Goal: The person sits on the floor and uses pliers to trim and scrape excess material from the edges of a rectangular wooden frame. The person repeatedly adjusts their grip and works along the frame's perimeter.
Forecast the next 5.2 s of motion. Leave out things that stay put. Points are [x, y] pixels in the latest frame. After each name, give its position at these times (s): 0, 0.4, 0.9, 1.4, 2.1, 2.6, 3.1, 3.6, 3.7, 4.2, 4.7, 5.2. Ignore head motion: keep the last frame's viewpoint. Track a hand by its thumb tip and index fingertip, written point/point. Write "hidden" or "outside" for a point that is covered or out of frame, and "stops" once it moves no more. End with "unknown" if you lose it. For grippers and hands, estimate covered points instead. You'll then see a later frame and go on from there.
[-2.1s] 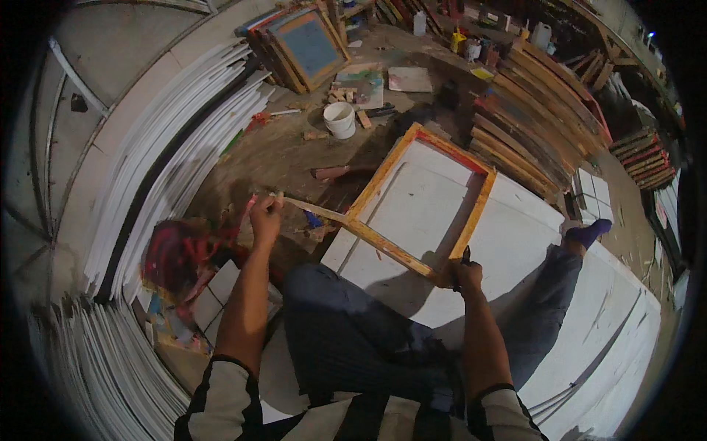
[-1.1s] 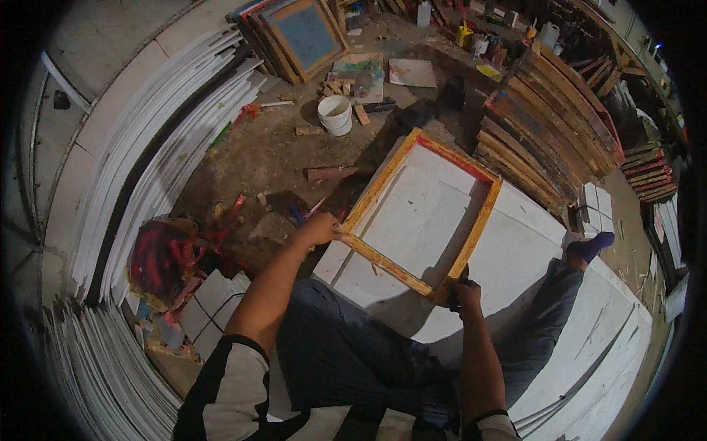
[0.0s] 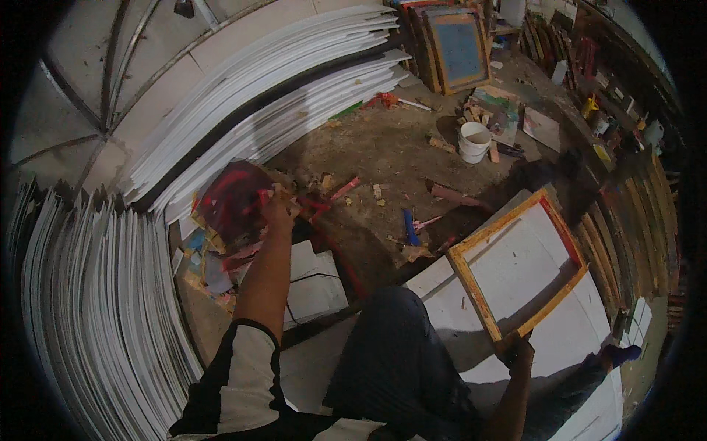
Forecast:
dark metal pliers: [514, 348] [515, 349] [515, 347] [494, 356] [480, 355] [479, 355] [478, 349] [481, 352] [491, 351] [482, 355] [476, 353] [474, 356]
left hand: [282, 189]/[281, 187] [266, 195]/[263, 195] [475, 255]/[472, 239] [474, 333]/[483, 318] [477, 332]/[486, 320] [479, 334]/[487, 320] [478, 334]/[486, 320] [476, 329]/[487, 318] [475, 327]/[486, 317] [479, 345]/[501, 336] [483, 341]/[493, 331] [489, 338]/[493, 331]
right hand: [520, 333]/[513, 334] [521, 334]/[513, 339] [514, 344]/[509, 344] [490, 361]/[488, 357] [478, 359]/[475, 353] [475, 361]/[473, 353] [483, 348]/[468, 345] [489, 346]/[472, 348] [500, 348]/[482, 347] [489, 354]/[474, 354] [481, 354]/[467, 357] [481, 356]/[468, 357]

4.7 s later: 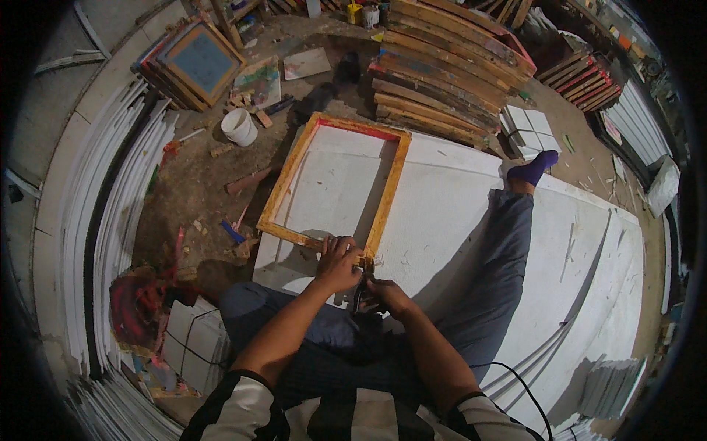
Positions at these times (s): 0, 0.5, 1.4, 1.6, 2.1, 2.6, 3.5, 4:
left hand: [358, 269]/[359, 255] [363, 262]/[363, 254] [346, 259]/[349, 250] [346, 259]/[349, 251] [350, 263]/[353, 250] stops
right hand: [368, 281]/[362, 291] [369, 281]/[363, 290] [375, 264]/[363, 280] [370, 265]/[357, 281] [370, 266]/[365, 280] [365, 265]/[362, 277] [375, 266]/[360, 278] [366, 266]/[362, 280]

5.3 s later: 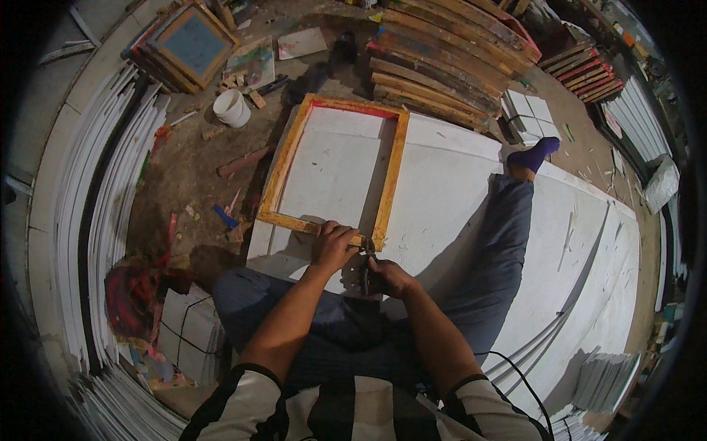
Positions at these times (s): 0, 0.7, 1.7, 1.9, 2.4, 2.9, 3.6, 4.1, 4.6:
dark metal pliers: [368, 266] [369, 262] [358, 260] [363, 260] [368, 258] [394, 233] [368, 258] stops
right hand: [369, 256]/[359, 268] [359, 263]/[359, 269] [366, 247]/[355, 257] [365, 248]/[355, 257] [358, 256]/[359, 259] [385, 233]/[380, 244] [368, 254]/[361, 263] [369, 251]/[361, 261] [363, 260]/[365, 263]

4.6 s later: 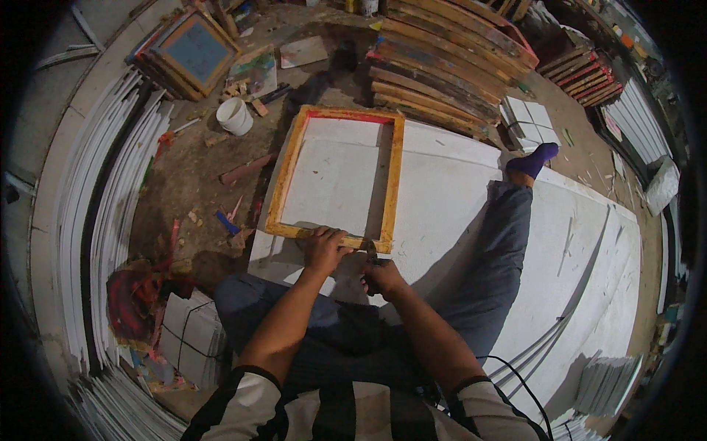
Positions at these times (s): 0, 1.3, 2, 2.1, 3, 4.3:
right hand: [361, 267]/[364, 269] [366, 250]/[359, 259] [354, 253]/[355, 252] [353, 254]/[355, 254] [365, 267]/[357, 275] [359, 249]/[346, 259]

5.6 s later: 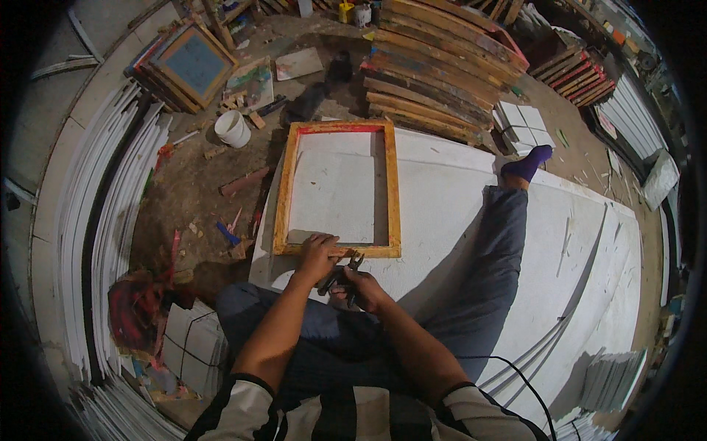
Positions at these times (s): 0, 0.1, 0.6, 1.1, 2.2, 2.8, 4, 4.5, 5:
dark metal pliers: [347, 271] [349, 267] [355, 262] [358, 264] [355, 262] [360, 263] [366, 274] stops
left hand: [335, 256]/[338, 238] [333, 256]/[336, 240] [331, 257]/[333, 243] [329, 257]/[335, 244] [334, 259]/[335, 245] [330, 259]/[334, 245] [356, 250]/[350, 248] [356, 224]/[342, 241] [339, 229]/[331, 241]
right hand: [347, 267]/[336, 274] [350, 263]/[337, 270] [348, 255]/[338, 262] [350, 255]/[342, 262] [360, 252]/[344, 262] [346, 265]/[346, 267] [361, 273]/[358, 280] [358, 270]/[355, 281] [355, 281]/[355, 283]

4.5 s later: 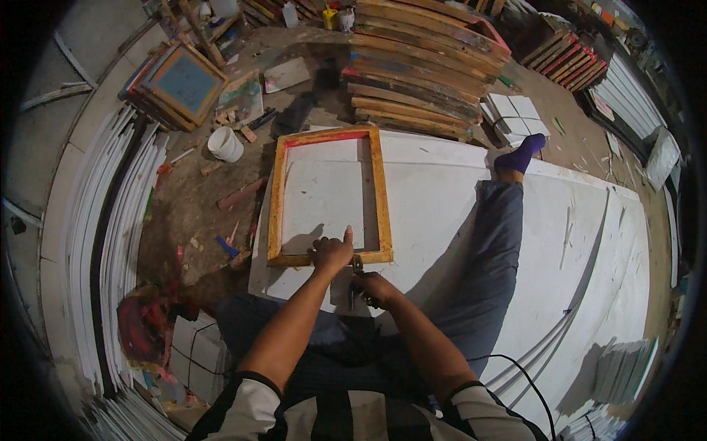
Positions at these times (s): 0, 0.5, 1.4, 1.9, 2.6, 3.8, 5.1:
dark metal pliers: [357, 278] [356, 277] [350, 272] [350, 269] [335, 278] [349, 272] [340, 270]
left hand: [348, 231]/[336, 248] [330, 237]/[324, 248] [329, 253]/[323, 254] [329, 270]/[331, 254] [328, 270]/[329, 252] [325, 271]/[325, 255] [323, 259]/[322, 250]
right hand: [352, 276]/[351, 287] [349, 287]/[351, 289] [345, 271]/[342, 278] [345, 263]/[340, 272] [340, 275]/[328, 287] [345, 265]/[334, 273] [342, 267]/[331, 268]

